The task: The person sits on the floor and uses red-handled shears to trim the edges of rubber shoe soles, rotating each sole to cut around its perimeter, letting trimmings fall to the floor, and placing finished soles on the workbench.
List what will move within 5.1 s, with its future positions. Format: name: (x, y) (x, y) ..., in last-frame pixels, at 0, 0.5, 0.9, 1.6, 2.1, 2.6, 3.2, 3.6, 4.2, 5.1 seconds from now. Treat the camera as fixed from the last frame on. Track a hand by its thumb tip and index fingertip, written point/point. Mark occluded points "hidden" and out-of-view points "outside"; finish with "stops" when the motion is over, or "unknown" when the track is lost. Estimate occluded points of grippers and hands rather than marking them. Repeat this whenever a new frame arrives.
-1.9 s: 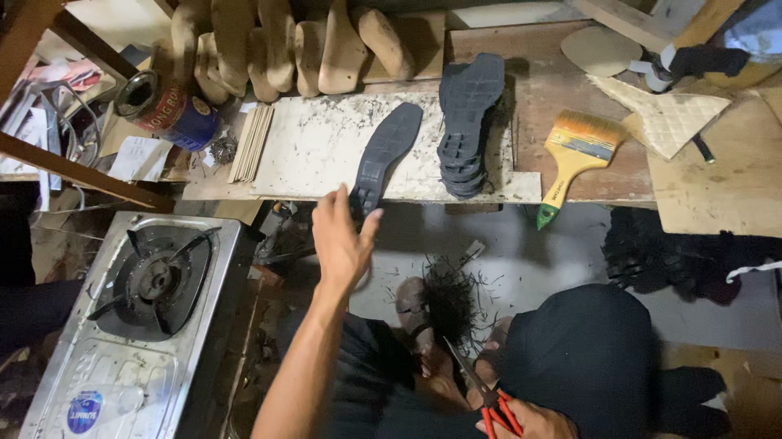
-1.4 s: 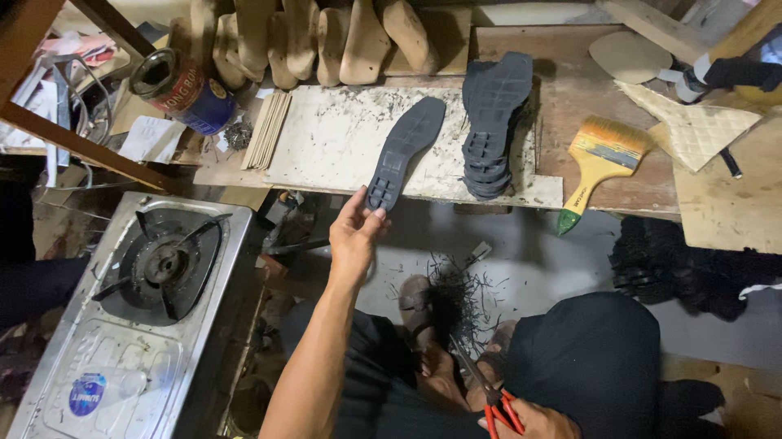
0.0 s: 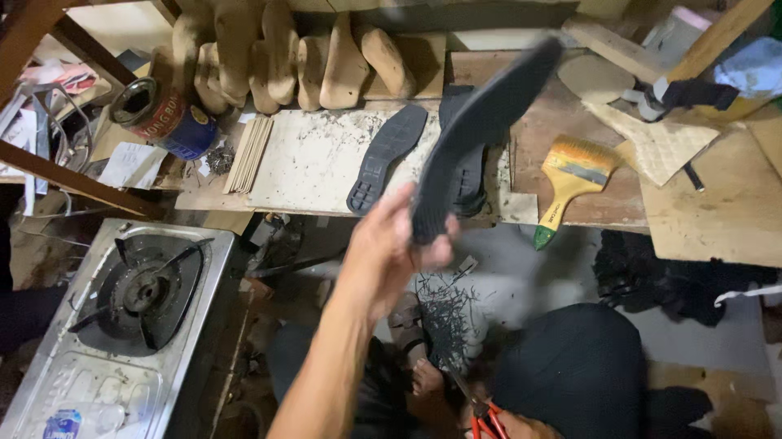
red-handled shears: (477, 407) (487, 412) (471, 420) (474, 432) outside outside outside outside (474, 437) (481, 433)
black rubber shoe sole: (470, 128) (370, 327) (347, 338) (349, 340) (353, 335) (362, 343) (391, 359) (402, 363) (417, 389) (411, 386)
left hand: (408, 231)/(426, 192) (376, 348)/(372, 317) (375, 360)/(374, 338) (377, 372)/(370, 352) (381, 380)/(367, 360) (382, 375)/(383, 355) (409, 394)/(412, 369) (399, 369)/(399, 341) (419, 391)/(418, 356) (405, 388)/(412, 364)
right hand: (476, 425)/(485, 410) outside/(484, 422) outside/(479, 409) outside/(482, 422) outside/(497, 433) outside outside outside outside/(484, 415) outside/(482, 436)

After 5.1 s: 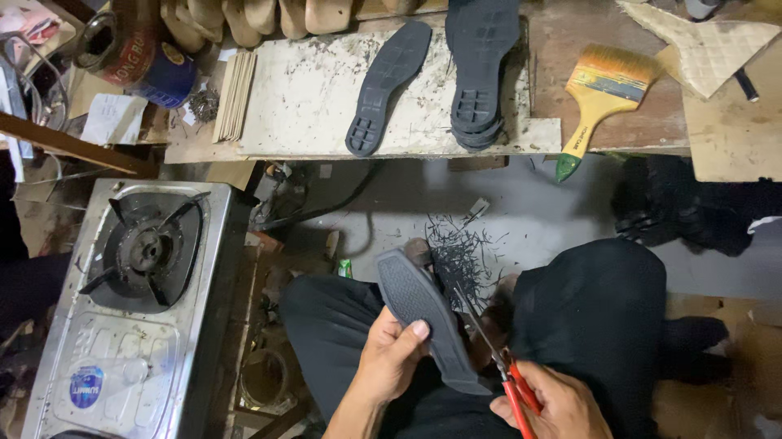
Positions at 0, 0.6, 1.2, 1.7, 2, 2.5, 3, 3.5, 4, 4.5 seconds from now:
red-handled shears: (502, 363) (505, 363) (500, 344) (519, 370) (522, 372) (533, 380) (515, 358) (577, 298) (511, 363) (516, 377)
black rubber shoe sole: (429, 322) (445, 337) (453, 340) (436, 344) (444, 350) (446, 352) (448, 361) (518, 331) (403, 296) (418, 300)
left hand: (423, 324)/(428, 301) (430, 332)/(436, 304) (447, 342)/(448, 318) (426, 348)/(436, 323) (433, 352)/(445, 329) (434, 356)/(446, 333) (438, 367)/(454, 342) (444, 388)/(490, 381) (417, 315)/(418, 293) (427, 321)/(426, 289)
right hand: (493, 400)/(503, 367) (502, 400)/(511, 373) (488, 390)/(510, 352) (521, 424)/(524, 370) (524, 420)/(527, 366) (534, 422)/(537, 376) (514, 409)/(521, 374) (530, 335)/(525, 326) (505, 402)/(513, 378) (513, 420)/(522, 381)

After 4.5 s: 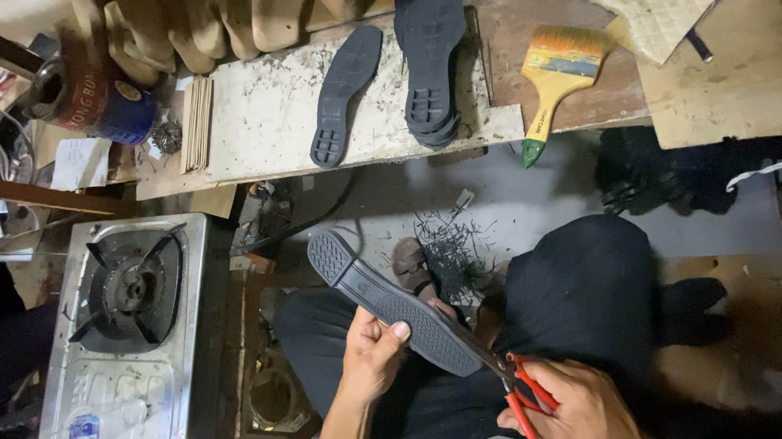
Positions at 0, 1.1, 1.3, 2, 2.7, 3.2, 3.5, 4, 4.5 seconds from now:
red-handled shears: (506, 370) (499, 371) (495, 376) (484, 354) (469, 342) (454, 329) (473, 339) (530, 364) (480, 341)
black rubber shoe sole: (393, 306) (422, 327) (417, 325) (417, 318) (395, 303) (420, 328) (404, 330) (397, 347) (397, 379)
left hand: (404, 327)/(401, 294) (417, 319)/(414, 303) (410, 315)/(410, 287) (416, 324)/(419, 283) (377, 302)/(377, 277) (405, 328)/(408, 302) (397, 339)/(405, 314) (399, 357)/(398, 292) (349, 312)/(403, 287)
right hand: (507, 414)/(513, 373) (499, 402)/(500, 380) (497, 401)/(492, 378) (478, 376)/(476, 363) (471, 385)/(471, 344) (453, 380)/(455, 324) (479, 396)/(479, 326) (531, 414)/(532, 365) (479, 390)/(495, 328)

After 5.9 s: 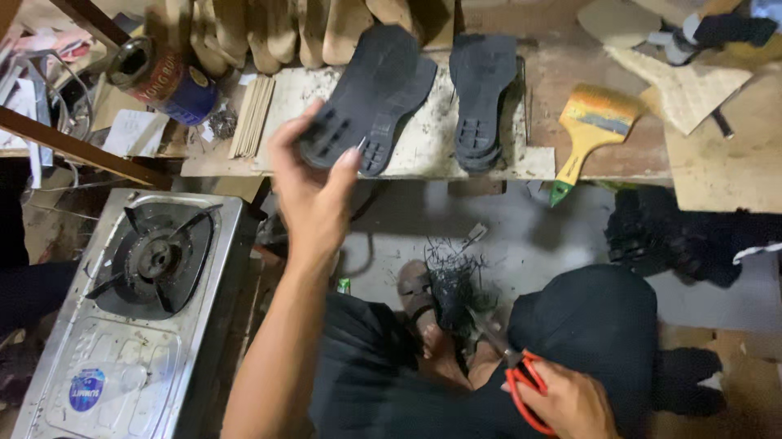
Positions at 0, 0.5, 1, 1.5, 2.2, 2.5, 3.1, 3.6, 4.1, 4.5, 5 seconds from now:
red-handled shears: (511, 359) (518, 355) (512, 347) (513, 348) (516, 356) (516, 366) (496, 374) (488, 379) (484, 390) (485, 390) (484, 370)
black rubber shoe sole: (362, 98) (395, 104) stops
black rubber shoe sole: (480, 96) (480, 96) (480, 96) (486, 82) (452, 260) (392, 276) (400, 299) (400, 311) (401, 315) (425, 331) (435, 339)
left hand: (355, 154)/(311, 115) (387, 157)/(363, 140) (397, 161)/(374, 141) (518, 130)/(472, 113) (465, 298)/(471, 268) (417, 303)/(405, 263) (403, 311)/(406, 283) (417, 319)/(411, 294) (414, 315)/(412, 293) (434, 337)/(429, 301) (444, 356)/(444, 326)
right hand: (511, 384)/(527, 348) (516, 385)/(518, 355) (510, 376)/(519, 349) (510, 365)/(523, 335) (516, 370)/(526, 351) (512, 397)/(519, 377) (491, 407)/(491, 384) (484, 412)/(487, 375) (485, 419)/(481, 398) (483, 413)/(481, 391) (480, 399)/(482, 358)

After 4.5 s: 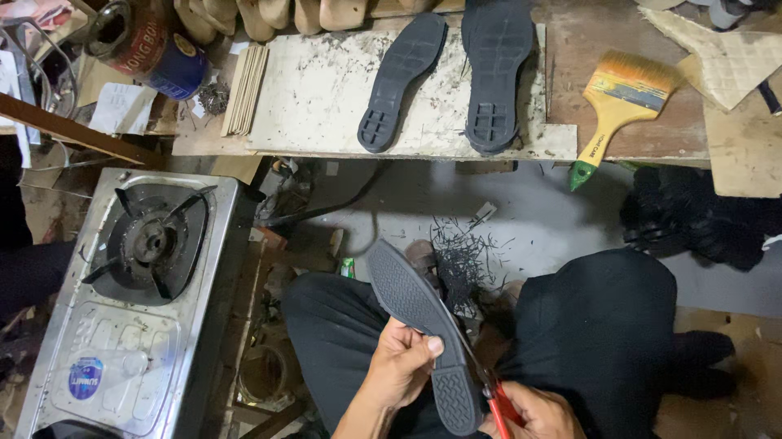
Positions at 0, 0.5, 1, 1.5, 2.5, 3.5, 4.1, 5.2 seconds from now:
red-handled shears: (491, 390) (492, 372) (506, 383) (498, 372) (500, 359) (517, 393) (512, 368) (492, 355)
black rubber shoe sole: (429, 326) (440, 333) (438, 339) (430, 331) (432, 330) (431, 362) (475, 392) (389, 309)
left hand: (439, 343)/(434, 302) (449, 361)/(450, 328) (449, 361)/(450, 331) (417, 323)/(409, 292) (421, 331)/(428, 312) (424, 362)/(437, 350) (467, 395)/(482, 340) (401, 325)/(397, 298)
right hand: (489, 415)/(487, 391) (486, 403)/(489, 360) (497, 417)/(498, 395) (485, 410)/(494, 378) (495, 408)/(503, 353) outside/(529, 404) (496, 402)/(507, 382) (479, 397)/(495, 340)

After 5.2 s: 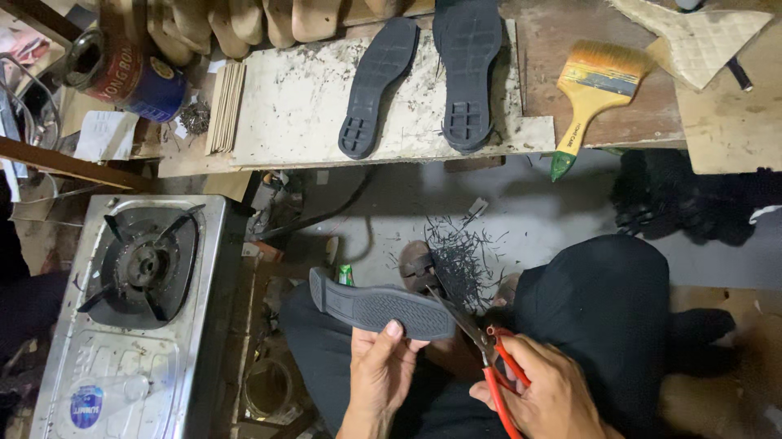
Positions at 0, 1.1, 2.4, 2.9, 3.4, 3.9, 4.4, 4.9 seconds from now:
red-handled shears: (486, 346) (497, 372) (505, 384) (498, 383) (480, 348) (521, 380) (527, 403) outside
black rubber shoe sole: (382, 310) (377, 320) (399, 326) (425, 334) (440, 340) (420, 347) (427, 385) outside
left hand: (393, 323)/(388, 297) (399, 348)/(397, 320) (413, 364)/(416, 334) (388, 310)/(398, 283) (428, 341)/(429, 311) (405, 355)/(415, 315) (410, 395)/(430, 353) outside
right hand: (477, 389)/(488, 331) (498, 421)/(502, 365) (509, 430)/(510, 384) (491, 405)/(509, 396) (474, 395)/(486, 336) (523, 425)/(527, 386) outside/(549, 413) outside

